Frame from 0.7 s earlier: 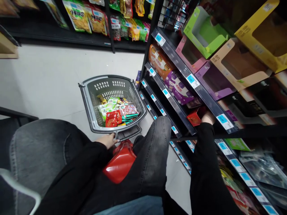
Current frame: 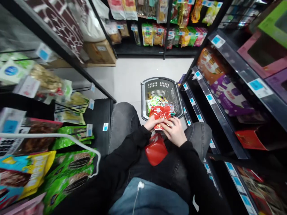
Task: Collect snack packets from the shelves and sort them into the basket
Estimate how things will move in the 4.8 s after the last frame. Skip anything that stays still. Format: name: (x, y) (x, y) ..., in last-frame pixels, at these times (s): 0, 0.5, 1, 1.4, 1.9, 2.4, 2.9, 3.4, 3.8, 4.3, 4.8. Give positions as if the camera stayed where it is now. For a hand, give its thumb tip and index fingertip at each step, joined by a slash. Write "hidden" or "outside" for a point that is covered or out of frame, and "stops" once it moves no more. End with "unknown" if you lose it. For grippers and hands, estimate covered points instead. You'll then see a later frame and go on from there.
red snack packet: (161, 115) (163, 117) (164, 117) (164, 116) (164, 116) (163, 116) (165, 117) (165, 116) (167, 117) (167, 115) (164, 115)
left hand: (165, 119)/(167, 116) (167, 124)/(166, 120) (168, 124)/(167, 120) (168, 123)/(168, 120) (166, 117)/(165, 121) (164, 119)/(164, 120) (166, 126)/(164, 122) (168, 124)/(165, 121) (168, 123)/(167, 121) (167, 119)/(166, 117) (166, 119)/(165, 116)
right hand: (166, 128)/(161, 124) (165, 124)/(165, 121) (166, 123)/(165, 124) (168, 121)/(166, 122) (168, 119)/(165, 119) (174, 117)/(172, 112) (165, 125)/(166, 121) (166, 122)/(167, 121) (168, 122)/(168, 120) (168, 119)/(168, 118) (167, 119)/(169, 117)

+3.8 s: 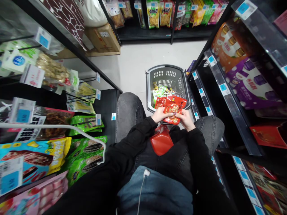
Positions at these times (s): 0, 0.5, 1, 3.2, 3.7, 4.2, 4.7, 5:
red snack packet: (173, 109) (173, 107) (170, 107) (166, 101) (166, 101) (166, 101) hidden hidden
red snack packet: hidden hidden hidden hidden hidden (184, 118) (173, 107) (173, 107)
left hand: (174, 115)/(173, 113) (173, 111)/(171, 109) (173, 111)/(171, 108) (165, 120)/(163, 118) (166, 122)/(163, 119) (176, 127)/(180, 115) (175, 114)/(170, 112) (173, 112)/(169, 113)
right hand: (174, 114)/(174, 112) (174, 111)/(174, 110) (173, 111)/(176, 109) (277, 123)/(277, 123) unknown

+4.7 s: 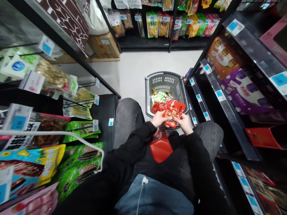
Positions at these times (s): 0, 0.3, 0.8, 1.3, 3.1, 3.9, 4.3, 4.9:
red snack packet: (173, 113) (173, 113) (172, 114) (170, 111) (165, 105) stops
left hand: (175, 120)/(170, 118) (173, 117)/(169, 119) (172, 115)/(169, 120) (174, 117)/(169, 109) (166, 109)/(165, 111) (172, 115)/(170, 116) (172, 118)/(170, 119) (171, 121)/(170, 121)
right hand: (173, 118)/(174, 116) (174, 118)/(174, 116) (174, 119)/(173, 117) (171, 117)/(171, 117) (182, 107)/(184, 109) (275, 126)/(275, 126) outside/(285, 132) (279, 130)/(278, 131)

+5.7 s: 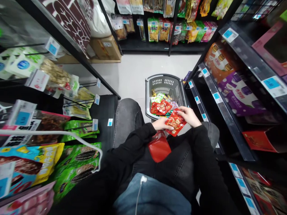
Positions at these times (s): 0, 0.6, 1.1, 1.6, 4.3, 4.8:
red snack packet: (175, 122) (169, 112) (168, 112) (169, 112) (164, 106) (164, 106)
left hand: (174, 130)/(175, 125) (171, 122)/(169, 119) (172, 120)/(169, 117) (172, 118)/(170, 116) (164, 127)/(161, 123) unknown
right hand: (177, 112)/(176, 112) (170, 116)/(170, 114) (170, 117)/(169, 118) (171, 118)/(168, 118) (274, 134)/(276, 133) unknown

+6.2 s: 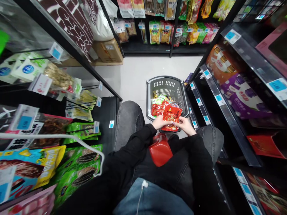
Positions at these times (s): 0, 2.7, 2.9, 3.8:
red snack packet: (171, 117) (168, 107) (168, 107) hidden
left hand: (173, 123)/(171, 121) (165, 131)/(162, 128) (166, 131)/(163, 128) (173, 126)/(170, 111)

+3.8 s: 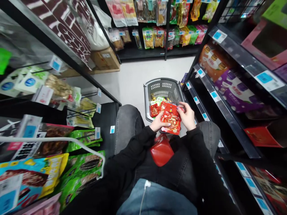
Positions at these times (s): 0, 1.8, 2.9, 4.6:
left hand: (171, 125)/(168, 111) (168, 126)/(169, 121) (170, 122)/(169, 120) (166, 131)/(164, 129)

